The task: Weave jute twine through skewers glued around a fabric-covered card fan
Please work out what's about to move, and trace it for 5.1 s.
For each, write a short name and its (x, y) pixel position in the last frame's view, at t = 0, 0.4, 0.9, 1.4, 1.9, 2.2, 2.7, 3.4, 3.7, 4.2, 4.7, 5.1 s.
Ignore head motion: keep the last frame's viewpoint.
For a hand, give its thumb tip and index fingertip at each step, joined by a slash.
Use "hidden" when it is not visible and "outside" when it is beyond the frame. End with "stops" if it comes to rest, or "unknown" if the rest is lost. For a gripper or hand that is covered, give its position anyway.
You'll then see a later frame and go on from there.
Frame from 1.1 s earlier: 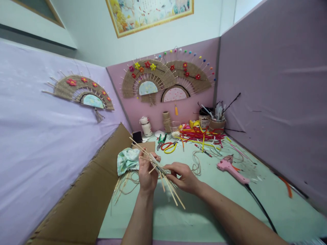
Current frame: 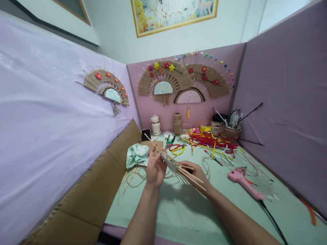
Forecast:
fabric-covered card fan with wooden skewers: (170, 164) (167, 163) (169, 164) (172, 164) (170, 169) (171, 170) (170, 171) (170, 172) (171, 172) (170, 169) (165, 162) (165, 165)
loose strand of jute twine: (173, 175) (170, 175) (173, 174) (181, 175) (183, 174) (185, 173) (184, 172) (183, 172) (187, 163) (190, 164) (179, 170) (179, 172)
left hand: (160, 153)/(156, 145) (160, 156)/(156, 148) (161, 155)/(166, 157) (162, 154)/(167, 151) (169, 161)/(167, 151) (171, 164)/(169, 153) (168, 165)/(169, 155) (167, 162)/(167, 156) (169, 162)/(169, 156) (169, 157)/(168, 152) (159, 153)/(157, 148) (159, 154)/(158, 146)
right hand: (178, 169)/(174, 167) (177, 171)/(174, 169) (177, 170)/(175, 169) (179, 167)/(177, 167) (184, 163)/(182, 163) (193, 162)/(192, 162) (186, 166)/(187, 168) (187, 161)/(185, 162) (198, 152)/(194, 154) (212, 147)/(209, 154) (183, 164)/(184, 167) (182, 178)/(184, 183)

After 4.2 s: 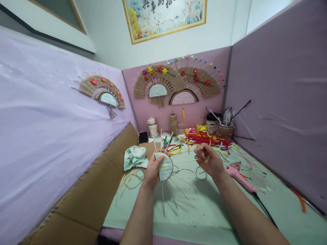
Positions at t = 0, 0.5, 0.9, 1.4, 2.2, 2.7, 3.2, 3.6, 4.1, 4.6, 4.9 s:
fabric-covered card fan with wooden skewers: (165, 167) (160, 161) (161, 164) (159, 165) (156, 163) (157, 163) (158, 162) (167, 166) stops
loose strand of jute twine: (184, 161) (174, 168) (174, 170) (171, 171) (177, 170) (177, 171) (178, 170) (179, 176) (177, 170) stops
left hand: (164, 156)/(163, 151) (154, 152)/(153, 148) (154, 154)/(153, 145) (151, 153)/(151, 144) (149, 152)/(150, 145) (149, 152)/(151, 146) (151, 151)/(151, 146) (163, 155)/(162, 147) (162, 153)/(160, 148) (170, 160)/(171, 155) (168, 163)/(168, 157)
right hand: (203, 143)/(202, 150) (178, 162)/(180, 165) (177, 175)/(179, 181) (178, 172)/(173, 169) (188, 151)/(189, 149) (187, 153)/(187, 149) (186, 153)/(187, 151) (177, 162)/(172, 158) (177, 163)/(173, 158) (176, 167)/(173, 160) (179, 162)/(178, 163)

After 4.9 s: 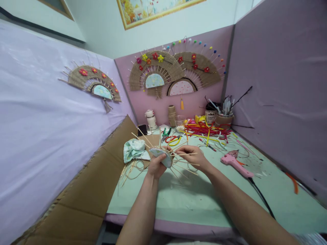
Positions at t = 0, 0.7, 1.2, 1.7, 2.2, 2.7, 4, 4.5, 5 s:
fabric-covered card fan with wooden skewers: (163, 156) (157, 152) (157, 153) (159, 156) (158, 162) (157, 161) (153, 152) (148, 150) (153, 150)
loose strand of jute twine: (177, 159) (179, 144) (171, 164) (171, 169) (170, 170) (170, 170) (173, 150) (171, 150) (168, 162)
left hand: (165, 154)/(166, 148) (160, 148)/(157, 143) (156, 148)/(156, 143) (157, 150)/(158, 146) (158, 159)/(160, 146) (157, 157)/(163, 148) (151, 144)/(154, 141) (146, 144)/(147, 141) (148, 145)/(152, 140)
right hand: (176, 152)/(176, 154) (192, 138)/(189, 139) (174, 164)/(176, 169) (174, 175)/(176, 178) (174, 180)/(177, 182) (173, 180)/(174, 183) (181, 144)/(181, 150) (183, 143)/(181, 147) (169, 171)/(171, 175)

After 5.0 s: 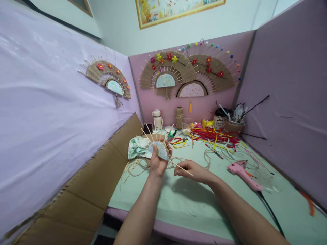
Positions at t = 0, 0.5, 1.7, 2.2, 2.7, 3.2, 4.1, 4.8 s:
left hand: (155, 144)/(159, 139) (157, 145)/(164, 141) (159, 144)/(169, 143) (163, 145)/(170, 142) (162, 145)/(170, 141) (161, 147)/(169, 143) (155, 142)/(156, 137) (158, 143)/(166, 142)
right hand: (175, 172)/(175, 177) (175, 177)/(178, 182) (177, 160)/(172, 156) (179, 159)/(174, 155) (181, 159)/(177, 157) (181, 161)/(176, 160) (182, 157)/(181, 159) (177, 163)/(178, 165)

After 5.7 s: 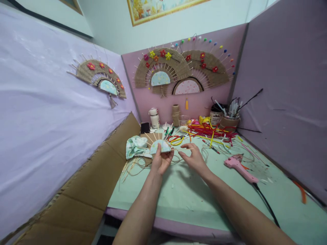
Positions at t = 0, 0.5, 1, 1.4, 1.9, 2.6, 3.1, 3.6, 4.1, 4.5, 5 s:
fabric-covered card fan with wooden skewers: (160, 146) (165, 148) (166, 148) (166, 148) (166, 148) (163, 147) (158, 146) (163, 147) (175, 154) stops
loose strand of jute twine: (176, 156) (177, 153) (177, 151) (177, 152) (177, 151) (181, 149) (180, 147) (182, 147) (185, 149) stops
left hand: (160, 143)/(165, 143) (164, 144)/(169, 143) (167, 144)/(172, 145) (167, 145)/(173, 146) (168, 146)/(174, 148) (165, 146)/(170, 146) (160, 144)/(163, 143) (165, 146)/(170, 146) (177, 153)/(184, 156) (177, 154)/(182, 157) (176, 153)/(183, 153)
right hand: (180, 151)/(181, 148) (177, 153)/(178, 151) (177, 153)/(177, 151) (175, 155)/(177, 156) (180, 150)/(183, 155) (186, 142)/(187, 146) (190, 145)/(191, 147) (190, 142)/(191, 145) (186, 145)/(186, 149) (185, 145)/(186, 147) (188, 143)/(189, 145)

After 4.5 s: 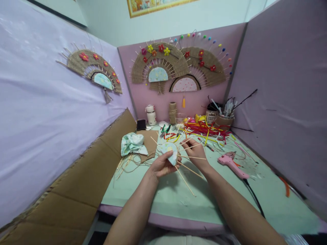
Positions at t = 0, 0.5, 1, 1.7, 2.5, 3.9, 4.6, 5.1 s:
fabric-covered card fan with wooden skewers: (171, 153) (169, 151) (166, 149) (162, 147) (171, 156) (169, 149) (161, 145) (164, 146)
loose strand of jute twine: (180, 148) (181, 147) (179, 146) (181, 141) (181, 148) (182, 145) (179, 143) (182, 140)
left hand: (173, 151)/(178, 154) (172, 151)/(179, 150) (168, 148)/(173, 147) (165, 146)/(170, 146) (170, 156)/(178, 159) (171, 152)/(175, 150) (164, 146)/(167, 144) (167, 148)/(170, 147)
right hand: (181, 143)/(182, 145) (184, 141)/(184, 142) (183, 141)/(184, 143) (194, 136)/(194, 133) (183, 142)/(184, 140) (188, 138)/(188, 137) (188, 137)/(189, 135) (195, 135)/(198, 132)

